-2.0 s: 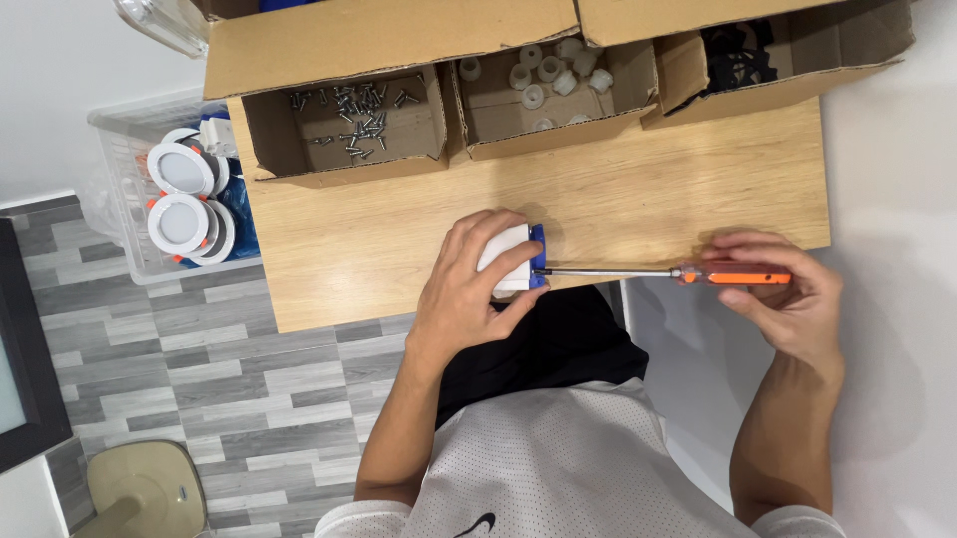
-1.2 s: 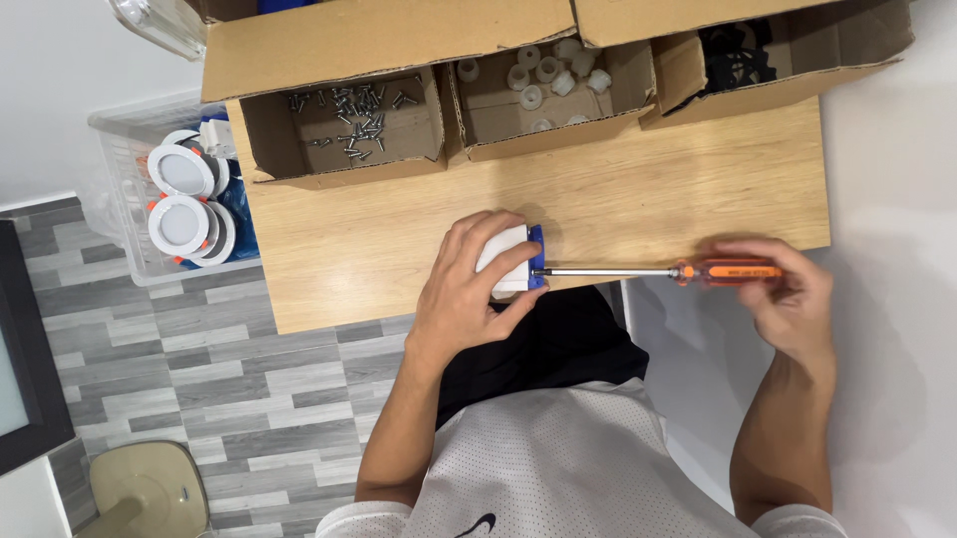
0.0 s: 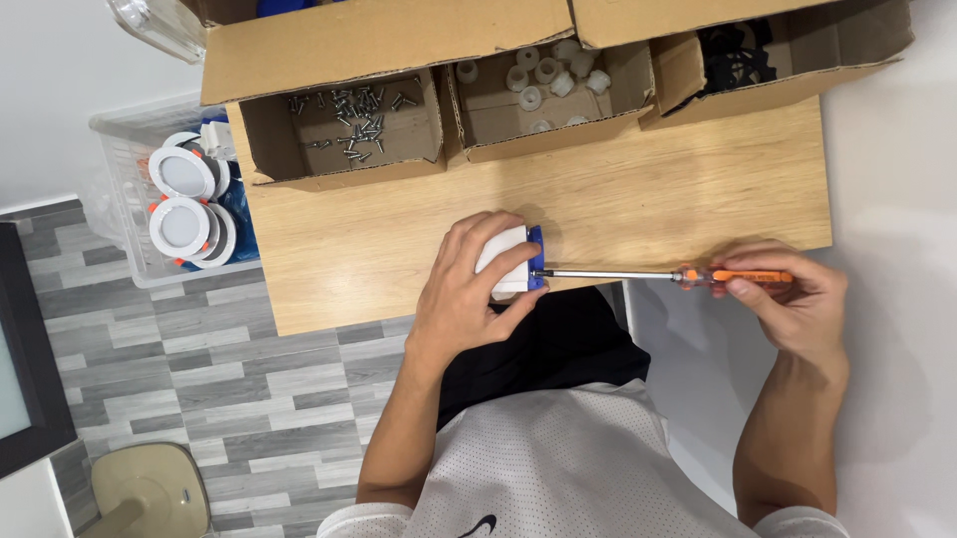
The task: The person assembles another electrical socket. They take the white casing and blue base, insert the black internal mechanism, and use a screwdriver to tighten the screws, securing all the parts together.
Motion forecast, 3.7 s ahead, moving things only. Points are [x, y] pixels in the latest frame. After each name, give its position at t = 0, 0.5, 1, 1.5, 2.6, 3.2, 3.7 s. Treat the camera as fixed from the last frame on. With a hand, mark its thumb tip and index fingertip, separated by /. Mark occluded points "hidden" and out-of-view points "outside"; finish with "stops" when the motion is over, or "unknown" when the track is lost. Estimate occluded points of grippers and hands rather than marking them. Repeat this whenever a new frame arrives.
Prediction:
right hand: [730, 283]/[728, 267] [747, 263]/[715, 259] [733, 290]/[746, 277] [728, 278]/[726, 266] [722, 303]/[730, 261] [745, 288]/[727, 258] [743, 288]/[752, 270]

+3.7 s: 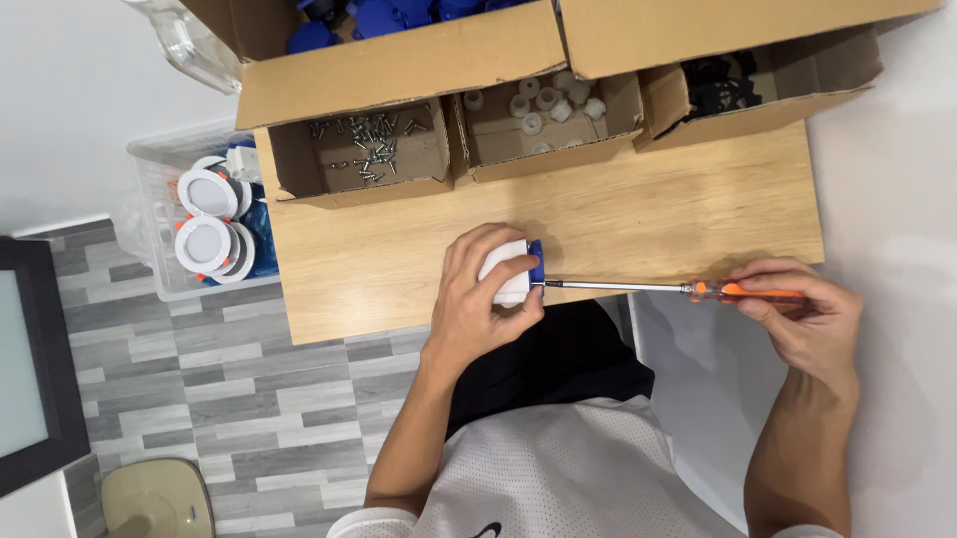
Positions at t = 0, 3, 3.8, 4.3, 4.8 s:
orange-handled screwdriver: [688, 288] [671, 208] [686, 202] [696, 242] [694, 265]
white socket casing: [505, 271] [510, 260] [506, 263] [506, 246] [509, 266]
blue socket base with flip lid: [537, 265] [542, 257] [540, 258] [537, 242] [540, 262]
left hand: [541, 283]/[534, 264] [573, 482]/[619, 458] [542, 306]/[499, 232] [552, 282]/[523, 240] [546, 294]/[531, 273]
right hand: [741, 303]/[748, 285] [724, 214]/[723, 199] [760, 204]/[763, 189] [774, 237]/[770, 229] [773, 263]/[768, 253]

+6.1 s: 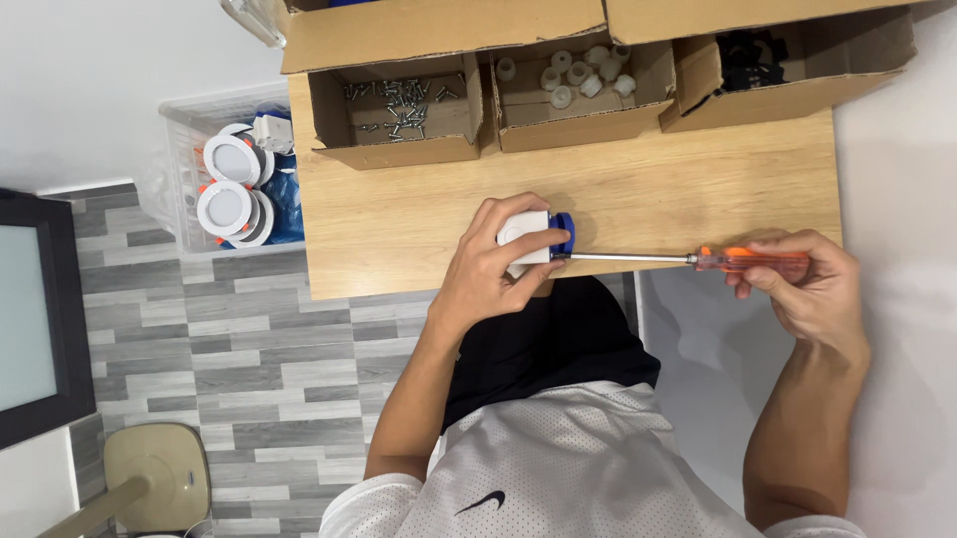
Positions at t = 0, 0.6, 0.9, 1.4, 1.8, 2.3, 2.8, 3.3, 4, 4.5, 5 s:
right hand: [749, 273]/[756, 256] [758, 256]/[730, 254] [745, 276]/[741, 260] [732, 282]/[744, 265] [760, 273]/[761, 259] [759, 265]/[750, 251] [753, 246]/[729, 266] [740, 278]/[749, 257] [743, 280]/[757, 266] [745, 262]/[745, 250] [759, 241]/[737, 241]

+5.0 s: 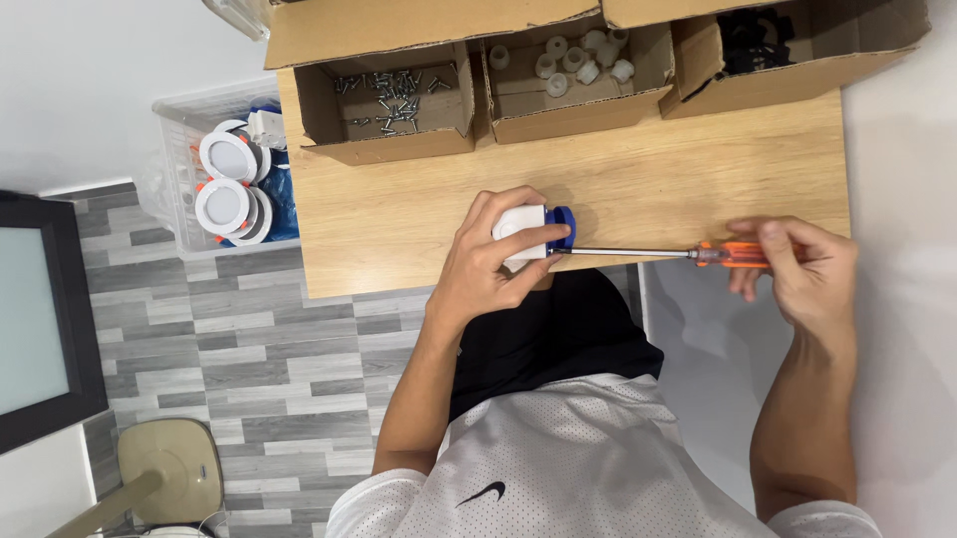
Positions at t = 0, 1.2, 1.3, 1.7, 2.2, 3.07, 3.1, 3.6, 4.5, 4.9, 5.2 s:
orange-handled screwdriver: [695, 254] [698, 250] [695, 250] [693, 251] [696, 249] [725, 245] [728, 244] [730, 249] [700, 247] [693, 244] [687, 246]
small silver screw: hidden hidden hidden [548, 251] [561, 249] [412, 98] [411, 95] hidden hidden hidden hidden
left hand: [558, 249]/[565, 231] [558, 250]/[564, 232] [558, 249]/[565, 231] [549, 248]/[567, 232] [556, 247]/[571, 232] [413, 104]/[400, 118] [410, 98]/[395, 116] [565, 261]/[550, 203] [562, 249]/[554, 221] stops
right hand: [763, 231]/[741, 231] [744, 271]/[764, 247] [751, 264]/[750, 234] [749, 260]/[758, 249] [743, 267]/[761, 262] [779, 277]/[800, 263] [777, 279]/[802, 262] [815, 270]/[811, 252] [781, 254]/[776, 242] [767, 246]/[763, 236] [762, 230]/[743, 240]

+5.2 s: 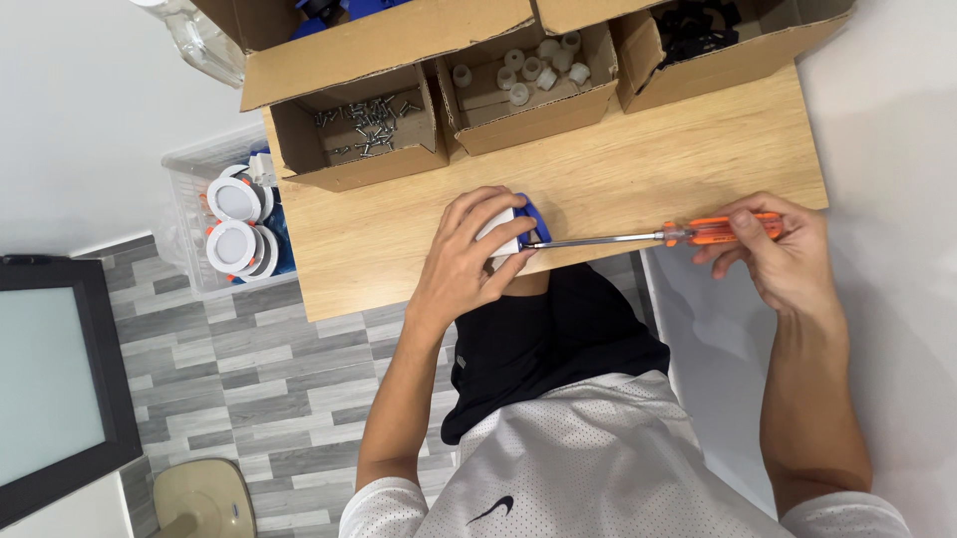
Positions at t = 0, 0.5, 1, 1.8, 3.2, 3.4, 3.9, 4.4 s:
right hand: [734, 210]/[720, 223] [734, 226]/[722, 223] [735, 210]/[710, 227] [711, 252]/[714, 216] [722, 243]/[711, 215] [719, 216]/[704, 214] [717, 231]/[708, 215] [709, 250]/[714, 223]

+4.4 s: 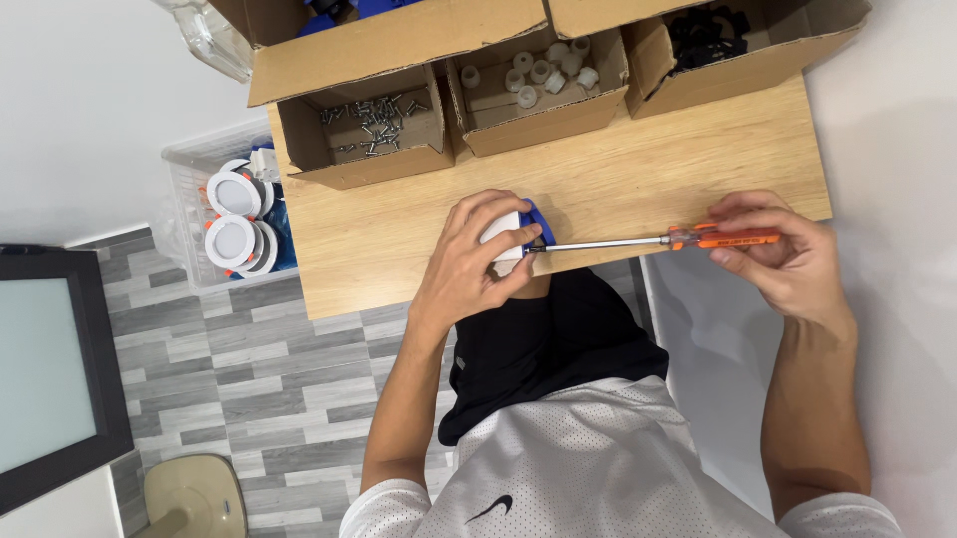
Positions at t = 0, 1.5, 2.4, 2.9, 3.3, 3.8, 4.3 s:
orange-handled screwdriver: [667, 239] [668, 244] [711, 223] [669, 181] [632, 165] stops
white socket casing: [502, 238] [502, 239] [500, 243] [497, 246] [511, 243] [511, 226] [511, 204]
blue socket base with flip lid: [537, 226] [536, 227] [531, 236] [529, 239] [534, 234] [514, 204] [487, 202]
left hand: [537, 250]/[537, 235] [525, 251]/[537, 233] [503, 229]/[501, 227] [394, 132]/[367, 146] [554, 266]/[539, 193] [543, 241]/[533, 180] [522, 241]/[504, 188]
right hand: [714, 258]/[721, 231] [724, 236]/[720, 228] [762, 234]/[776, 220] [712, 186]/[722, 176] [668, 181]/[678, 147] [667, 181]/[674, 159] [661, 179]/[672, 160]

